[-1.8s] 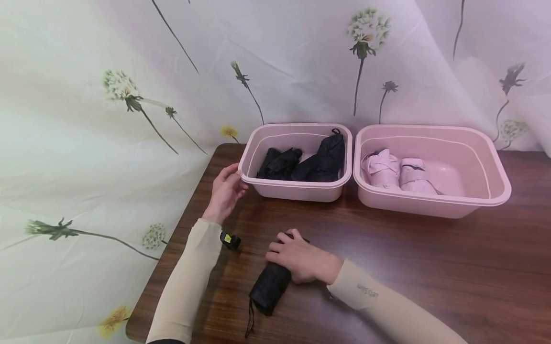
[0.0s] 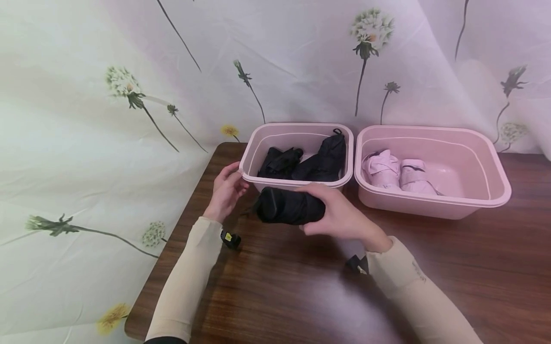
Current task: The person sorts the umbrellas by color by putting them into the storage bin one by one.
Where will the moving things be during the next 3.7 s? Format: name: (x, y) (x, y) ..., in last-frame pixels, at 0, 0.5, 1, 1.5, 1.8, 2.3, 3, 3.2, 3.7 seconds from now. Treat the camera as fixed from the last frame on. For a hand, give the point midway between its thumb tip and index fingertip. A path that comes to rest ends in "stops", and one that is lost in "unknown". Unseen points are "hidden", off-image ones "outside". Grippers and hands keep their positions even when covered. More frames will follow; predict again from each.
black folded umbrella in sleeve: (293, 207) (310, 178) (326, 151) (326, 141) (325, 141) (319, 145) (311, 151) (302, 162) (302, 162)
right hand: (286, 210) (298, 187) (310, 157) (311, 142) stops

